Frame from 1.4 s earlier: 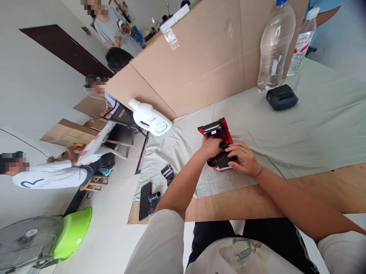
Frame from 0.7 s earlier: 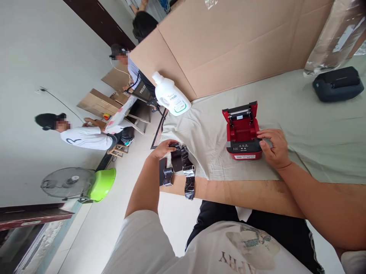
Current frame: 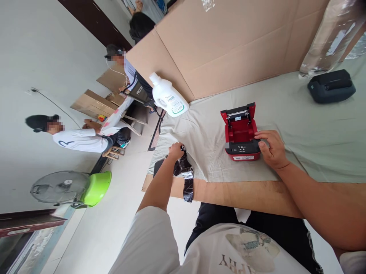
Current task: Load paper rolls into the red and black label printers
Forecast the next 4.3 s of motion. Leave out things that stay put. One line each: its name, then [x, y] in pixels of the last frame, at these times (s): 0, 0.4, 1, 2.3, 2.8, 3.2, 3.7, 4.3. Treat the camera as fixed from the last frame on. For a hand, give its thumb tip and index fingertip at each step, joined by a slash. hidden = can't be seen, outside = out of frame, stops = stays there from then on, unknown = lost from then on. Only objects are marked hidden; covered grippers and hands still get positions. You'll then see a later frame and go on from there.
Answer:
red label printer: [241, 137] [242, 136] [244, 132] [244, 136] [243, 137] [245, 138] [196, 114] [183, 114]
black paper roll: [181, 151] [209, 157] [242, 138] hidden hidden hidden hidden hidden
left hand: [183, 153]/[184, 147] [204, 162]/[211, 149] [241, 139]/[246, 133] [230, 147]/[232, 135] [226, 146]/[224, 136] [232, 150]/[231, 136] [184, 117]/[187, 115] [169, 114]/[172, 116]
right hand: [260, 142]/[255, 139] [258, 142]/[255, 139] [259, 143]/[256, 139] [246, 152]/[252, 135] [255, 147]/[257, 135] [261, 135]/[253, 135] [239, 158]/[235, 149] [238, 158]/[234, 152]

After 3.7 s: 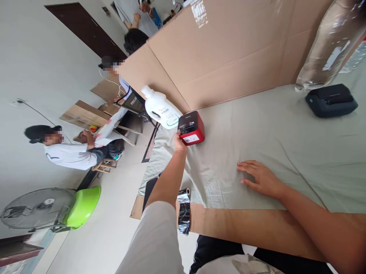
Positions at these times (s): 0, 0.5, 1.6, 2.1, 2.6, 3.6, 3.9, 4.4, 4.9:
red label printer: [192, 129] [178, 128] stops
black label printer: [331, 101] [331, 101] [324, 101] [239, 156] [240, 162] [244, 163] [244, 163] [244, 170] [244, 166]
left hand: [179, 132]/[182, 130] [163, 129]/[166, 130] [224, 151]/[227, 153] [227, 157]/[223, 144] [226, 154]/[229, 143] [235, 162]/[232, 146] [233, 161]/[232, 146] [234, 159]/[239, 156] [244, 166]/[243, 160]
right hand: [241, 179]/[235, 169] [240, 180]/[235, 172] [305, 114]/[335, 96] [236, 171]/[244, 149] [238, 162]/[249, 142] [246, 166]/[247, 141] [248, 161]/[249, 139] [252, 149]/[254, 156] [250, 151]/[250, 154]

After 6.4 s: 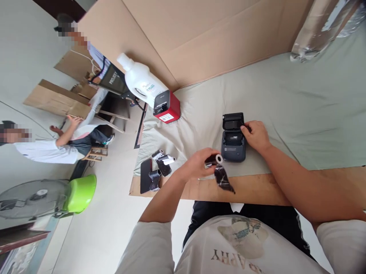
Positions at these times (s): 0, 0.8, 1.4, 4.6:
red label printer: [167, 107] [167, 107] [167, 107] [230, 132]
black label printer: [233, 140] [234, 138] [310, 74] [310, 74]
black paper roll: [214, 161] [234, 138] hidden hidden
left hand: [213, 166]/[221, 156] [236, 140]/[239, 135] [215, 131]/[214, 129] [241, 153]/[228, 138]

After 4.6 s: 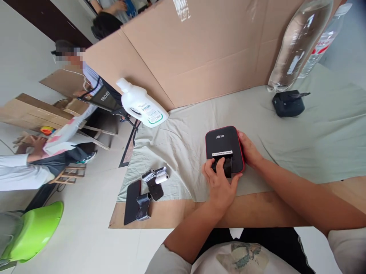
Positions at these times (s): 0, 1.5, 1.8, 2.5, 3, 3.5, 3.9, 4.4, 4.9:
red label printer: [224, 150] [225, 144] [226, 143] [224, 148] [223, 148] [226, 147] [228, 138] [228, 140] [230, 144]
black paper roll: [150, 177] [150, 177] [150, 177] [150, 177] [150, 177] [151, 194] [223, 152] [226, 148] hidden
black paper roll: hidden [224, 148] [225, 148] [189, 155] [160, 164] stops
left hand: [237, 172]/[224, 157] [213, 154]/[213, 142] [227, 148]/[229, 145] [190, 155]/[189, 149] [158, 163]/[159, 158] [151, 195]/[157, 188] [219, 156]/[221, 146] [226, 143]/[229, 142] [216, 156]/[218, 140]

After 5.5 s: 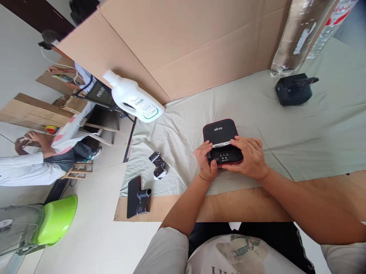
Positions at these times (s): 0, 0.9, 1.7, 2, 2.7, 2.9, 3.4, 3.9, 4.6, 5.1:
red label printer: [222, 142] [208, 138] [161, 117] stops
black label printer: [293, 90] [293, 90] [293, 90] [293, 90] [288, 90] [255, 108] [212, 145] [221, 147] [224, 148] [224, 148]
left hand: [214, 161]/[213, 148] [189, 147]/[193, 135] [145, 122]/[148, 121] [200, 136]/[202, 133] [217, 146]/[219, 147] [217, 147]/[218, 142] [210, 146]/[200, 133] [210, 145]/[211, 133] [214, 143]/[213, 134] [214, 144]/[209, 133]
right hand: [222, 163]/[229, 143] [228, 154]/[224, 141] [224, 159]/[222, 154] [225, 161]/[223, 157] [274, 100]/[304, 86] [250, 119]/[271, 99] [230, 147]/[227, 133] [220, 158]/[233, 129] [225, 152]/[233, 128] [230, 149]/[232, 129]

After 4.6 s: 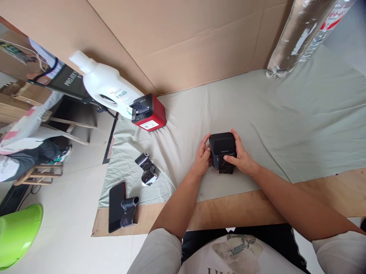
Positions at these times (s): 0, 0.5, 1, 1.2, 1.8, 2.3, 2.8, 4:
black label printer: [222, 151] [223, 151] [225, 154] [227, 158] [226, 151] [225, 152] [225, 156] [226, 151]
black paper roll: [143, 161] [143, 161] [143, 161] [143, 161] [143, 161] [143, 161] [143, 161] [225, 158]
black paper roll: hidden hidden [226, 155] [226, 155] [225, 152] [225, 152] [164, 177] [160, 187]
left hand: [212, 145]/[209, 134] [211, 145]/[205, 133] [212, 148]/[213, 139] [212, 148]/[214, 144] [223, 154]/[227, 150] [227, 155]/[228, 150] [168, 178]/[170, 172] [227, 159]/[230, 153]
right hand: [223, 155]/[231, 128] [228, 151]/[229, 129] [234, 141]/[230, 136] [237, 137]/[235, 143] [234, 139]/[231, 141] stops

